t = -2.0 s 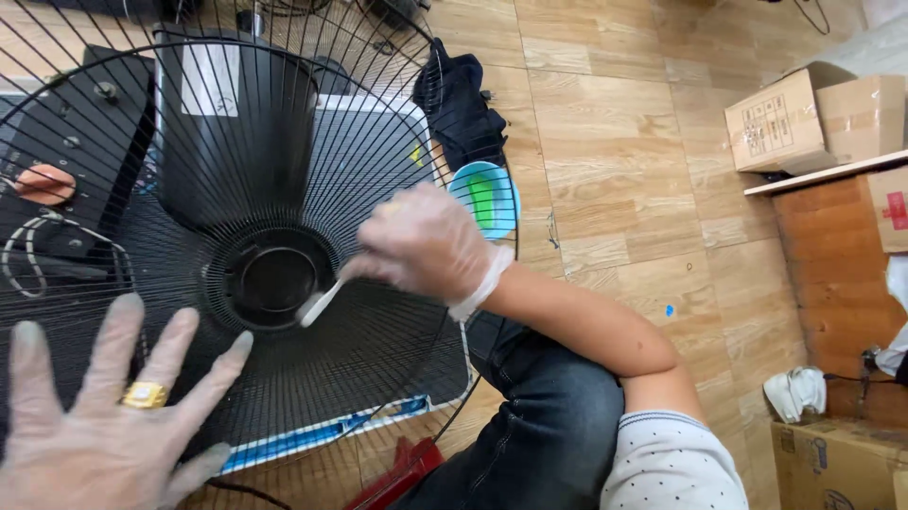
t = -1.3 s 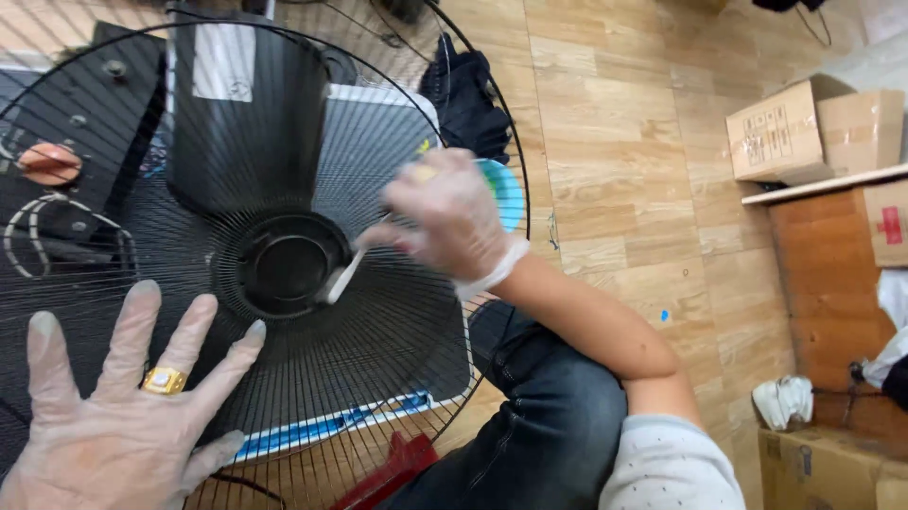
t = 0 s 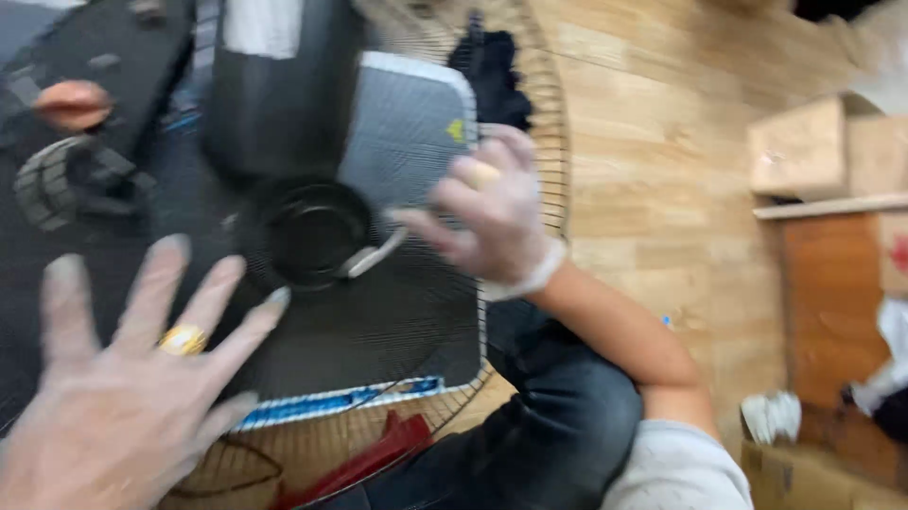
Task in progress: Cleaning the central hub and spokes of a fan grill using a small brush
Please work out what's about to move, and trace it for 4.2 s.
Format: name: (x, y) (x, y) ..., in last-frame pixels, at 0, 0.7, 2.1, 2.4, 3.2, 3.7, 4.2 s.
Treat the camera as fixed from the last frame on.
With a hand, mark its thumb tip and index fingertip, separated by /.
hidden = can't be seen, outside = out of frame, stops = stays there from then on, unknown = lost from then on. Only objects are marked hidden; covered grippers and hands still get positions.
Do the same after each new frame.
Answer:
white toothbrush: (393, 241) (394, 270) (394, 260) (386, 283) (400, 186) (359, 246) (398, 147)
left hand: (251, 412)/(281, 296) (256, 399)/(288, 297) (254, 394)/(289, 295) (262, 390)/(293, 292) (262, 388)/(289, 289) (251, 398)/(280, 298) (251, 394)/(278, 296)
right hand: (388, 227)/(443, 222) (377, 258)/(434, 235) (383, 251)/(432, 222) (377, 286)/(425, 249) (426, 172)/(438, 182) (414, 227)/(363, 222) (412, 207)/(393, 165)

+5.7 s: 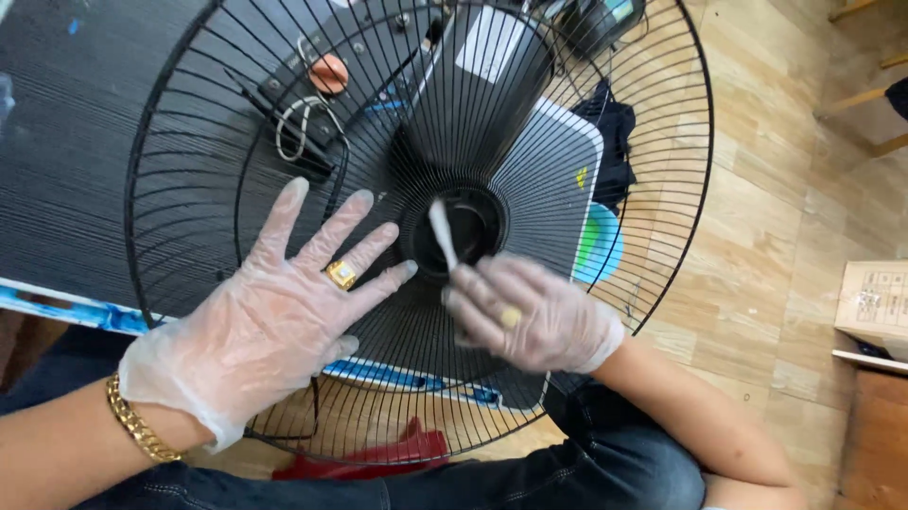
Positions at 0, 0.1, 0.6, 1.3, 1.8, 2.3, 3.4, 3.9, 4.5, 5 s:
white toothbrush: (454, 266) (441, 300) (452, 283) (439, 297) (490, 237) (488, 295) (457, 271) (474, 308) (440, 287) (522, 197)
left hand: (362, 346)/(413, 263) (359, 342)/(409, 267) (358, 338)/(413, 268) (357, 338)/(412, 269) (350, 329)/(408, 273) (352, 329)/(404, 272) (352, 340)/(408, 273) stops
right hand: (455, 343)/(448, 295) (457, 385)/(444, 335) (466, 341)/(465, 290) (459, 358)/(449, 322) (476, 300)/(482, 256) (457, 379)/(463, 320) (458, 350)/(448, 309) (495, 382)/(478, 346) (452, 359)/(436, 316) (512, 261)/(504, 214)

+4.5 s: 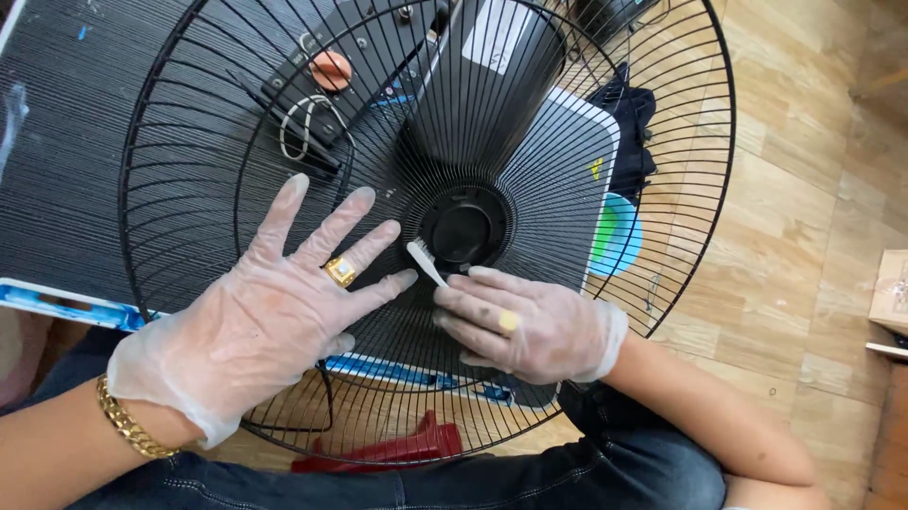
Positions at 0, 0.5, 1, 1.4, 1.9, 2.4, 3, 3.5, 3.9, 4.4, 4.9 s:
black wire fan grill: (461, 229) (460, 230) (458, 230) (459, 230) (459, 228) (443, 229) (457, 226) (453, 254) (457, 279) (453, 280) (443, 280)
white toothbrush: (444, 286) (526, 193) (506, 215) (518, 249) (542, 186) (484, 207) (528, 265) (523, 191) (496, 172) (516, 288) (468, 268)
left hand: (353, 346)/(414, 271) (351, 340)/(411, 273) (355, 343)/(415, 273) (355, 342)/(416, 275) (356, 342)/(417, 276) (358, 367)/(422, 272) (331, 346)/(410, 256) (312, 288)/(394, 230) (372, 419)/(457, 389) (368, 479)/(440, 390) (366, 482)/(441, 388)
right hand: (457, 359)/(440, 316) (516, 261)/(507, 211) (479, 284)/(489, 235) (488, 312)/(495, 261) (532, 256)/(517, 206) (489, 246)/(456, 202) (520, 310)/(498, 260) (550, 279)/(507, 225) (502, 222)/(490, 184) (501, 323)/(493, 284) (450, 318)/(446, 277)

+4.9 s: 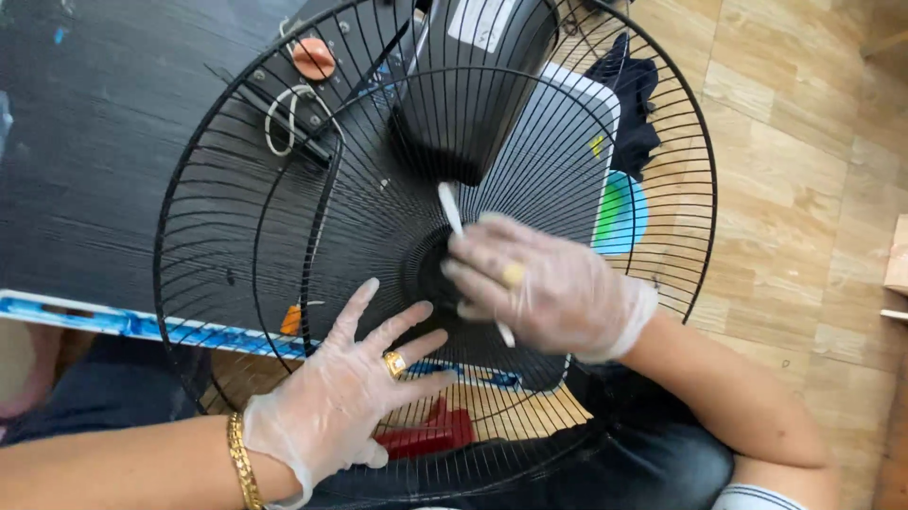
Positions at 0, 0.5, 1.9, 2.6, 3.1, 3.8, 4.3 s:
white toothbrush: (471, 258) (494, 243) (471, 269) (541, 194) (557, 193) (550, 172) (601, 128)
right hand: (455, 310)/(449, 268) (487, 304)/(471, 260) (476, 303)/(445, 287) (553, 182)/(528, 182) (570, 180)/(547, 168) (551, 156)/(543, 155) (615, 131)/(603, 121)

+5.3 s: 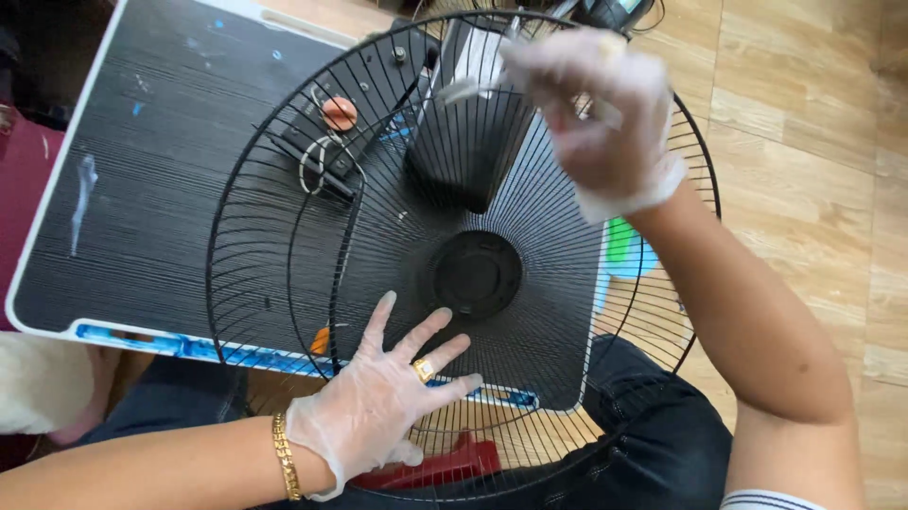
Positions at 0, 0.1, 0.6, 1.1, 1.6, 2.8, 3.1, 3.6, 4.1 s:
white toothbrush: (518, 85) (502, 157) (480, 174) (356, 296) (475, 89) (591, 183) (440, 148) (379, 209) (543, 163)
left hand: (419, 468)/(479, 380) (414, 466)/(475, 381) (413, 466)/(476, 380) (417, 466)/(476, 382) (415, 465)/(477, 381) (413, 462)/(478, 382) (408, 465)/(475, 385) (422, 466)/(477, 387) (421, 421)/(471, 339)
right hand: (518, 65)/(510, 57) (492, 154)/(472, 157) (482, 183)/(463, 184) (353, 304)/(302, 293) (494, 71)/(474, 69) (574, 234)/(563, 198) (421, 181)/(422, 158) (360, 249)/(371, 221) (536, 202)/(530, 169)

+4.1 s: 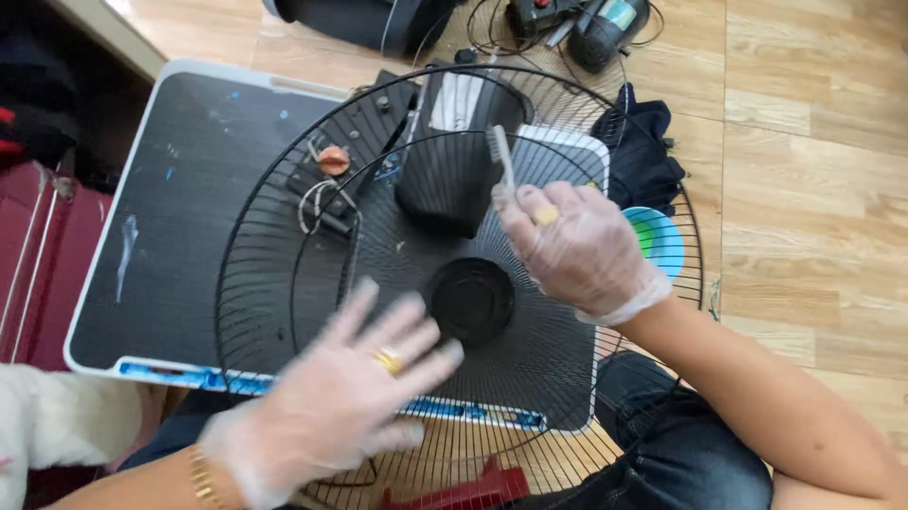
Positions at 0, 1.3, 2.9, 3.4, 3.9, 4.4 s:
black wire fan grill: (470, 300) (445, 251) (451, 258) (454, 256) (452, 253) (443, 255)
white toothbrush: (509, 184) (491, 256) (500, 208) (504, 127) (467, 140) (466, 246)
left hand: (418, 438)/(459, 355) (206, 243)/(175, 177) (212, 238)/(184, 177) (211, 240)/(182, 181) (214, 235)/(186, 175) (219, 235)/(192, 175)
right hand: (507, 221)/(498, 190) (465, 309)/(470, 245) (527, 232)/(512, 231) (536, 176)/(512, 141) (499, 199)/(483, 159) (454, 266)/(446, 228)

